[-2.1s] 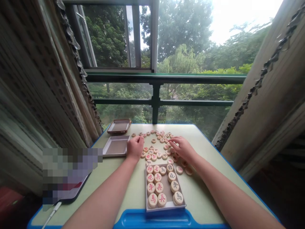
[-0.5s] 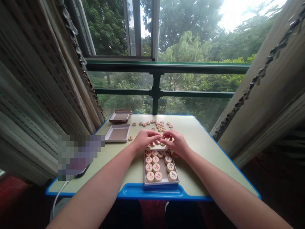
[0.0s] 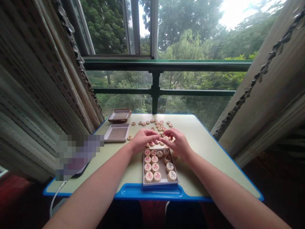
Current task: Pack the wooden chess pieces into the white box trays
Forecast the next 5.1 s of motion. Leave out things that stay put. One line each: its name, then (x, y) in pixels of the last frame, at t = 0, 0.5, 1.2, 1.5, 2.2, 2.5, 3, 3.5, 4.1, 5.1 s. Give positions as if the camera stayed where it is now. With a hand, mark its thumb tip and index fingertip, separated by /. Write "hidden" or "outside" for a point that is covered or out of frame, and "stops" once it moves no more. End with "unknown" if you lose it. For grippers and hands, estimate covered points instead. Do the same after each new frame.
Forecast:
round wooden chess piece with black character: (162, 135) (161, 138) (160, 151) stops
left hand: (161, 136)/(160, 136) (160, 139)/(160, 140) (151, 125)/(150, 131) (150, 125)/(150, 131) (146, 123)/(149, 131) (144, 124)/(150, 129) (150, 131)/(154, 132) (144, 141)/(154, 134) (148, 138)/(155, 133) (151, 138)/(155, 136)
right hand: (161, 139)/(164, 135) (161, 142)/(159, 137) (161, 153)/(160, 148) (161, 154)/(160, 149) (162, 153)/(158, 150) (170, 132)/(168, 130) (169, 136)/(166, 135) (170, 135)/(167, 135) (166, 141)/(160, 141) (165, 139)/(162, 139)

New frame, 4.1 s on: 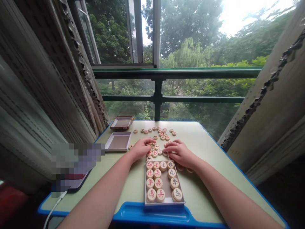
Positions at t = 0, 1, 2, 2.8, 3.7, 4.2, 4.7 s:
left hand: (150, 149)/(157, 143) (153, 148)/(157, 146) (145, 143)/(152, 138) (147, 139)/(153, 136) (140, 137)/(145, 129) (119, 127)/(122, 121) (154, 148)/(155, 146)
right hand: (169, 152)/(163, 152) (168, 150)/(165, 150) (179, 142)/(173, 142) (167, 135)/(162, 134) (160, 129)/(157, 129) (169, 135)/(162, 134) (182, 140)/(179, 140)

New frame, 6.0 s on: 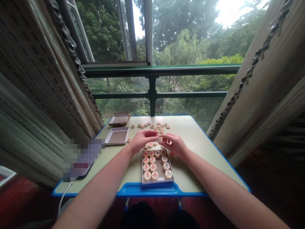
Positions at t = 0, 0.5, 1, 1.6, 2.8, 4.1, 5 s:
round wooden chess piece with black character: (159, 139) (160, 138) (158, 134) (161, 138) (157, 160) (158, 163) (158, 161)
left hand: (158, 138)/(158, 132) (159, 137)/(161, 136) (159, 138)/(159, 131) (160, 138)/(160, 135) (150, 129)/(149, 132) stops
right hand: (160, 142)/(158, 136) (160, 141)/(160, 137) (162, 139)/(158, 135) (161, 141)/(159, 136) (162, 162)/(156, 159) (162, 162)/(160, 163) (160, 161)/(156, 161)

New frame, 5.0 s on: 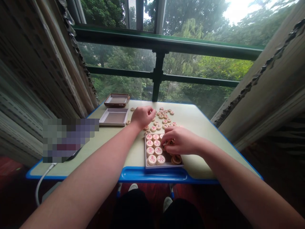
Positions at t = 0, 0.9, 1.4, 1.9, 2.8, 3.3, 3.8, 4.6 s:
round wooden chess piece with black character: hidden hidden hidden hidden (168, 129) (168, 129) (167, 129) (167, 120)
left hand: (155, 110)/(153, 114) (154, 108)/(152, 113) (155, 110)/(152, 114) (155, 111)/(153, 115) (160, 125)/(160, 123) (160, 121)/(161, 123) (152, 121)/(160, 122) (165, 119)/(165, 119)
right hand: (168, 146)/(162, 146) (168, 147)/(164, 147) (166, 145)/(166, 145) (167, 146)/(165, 146) (169, 124)/(165, 124) (167, 126)/(164, 125) (170, 128)/(169, 126) (167, 124)/(166, 118)

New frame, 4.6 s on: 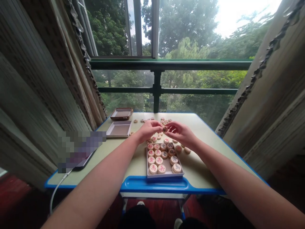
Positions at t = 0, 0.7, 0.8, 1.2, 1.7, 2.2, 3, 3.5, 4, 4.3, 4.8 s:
round wooden chess piece with black character: (165, 129) (164, 147) (166, 149) (165, 152) stops
round wooden chess piece with black character: hidden hidden hidden hidden hidden (173, 134) (169, 133) (169, 147) (167, 158) (167, 159) (166, 160)
left hand: (163, 128)/(163, 129) (161, 123)/(162, 127) (161, 123)/(162, 127) (161, 125)/(161, 128) (156, 124)/(155, 128) (160, 132)/(159, 133) (158, 132)/(159, 132) (152, 128)/(157, 128) stops
right hand: (165, 133)/(165, 127) (168, 147)/(166, 143) (168, 151)/(166, 147) (166, 155)/(166, 150) (168, 153)/(165, 152) (172, 132)/(174, 133) (168, 134)/(167, 132) (169, 151)/(168, 148) (168, 164)/(166, 159) (168, 165)/(165, 160) (168, 165)/(165, 162)

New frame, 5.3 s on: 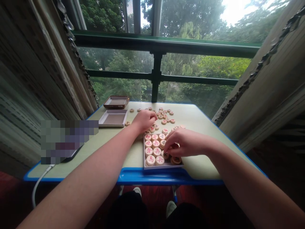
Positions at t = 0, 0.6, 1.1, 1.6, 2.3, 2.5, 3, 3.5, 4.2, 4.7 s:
round wooden chess piece with black character: hidden hidden hidden hidden (180, 129) (180, 129) (180, 128) (170, 146) (167, 159) (167, 161)
left hand: (153, 117)/(157, 120) (153, 118)/(157, 120) (156, 124)/(158, 124) (148, 122)/(157, 120) (157, 118)/(158, 117) (157, 119)/(158, 118) stops
right hand: (171, 151)/(166, 155) (170, 150)/(175, 155) (173, 129)/(170, 132) (164, 127)/(158, 125) (179, 128)/(174, 127) (180, 129)/(176, 128) (181, 130)/(176, 128) (172, 151)/(169, 144) (167, 165)/(166, 157) (169, 169)/(167, 158)

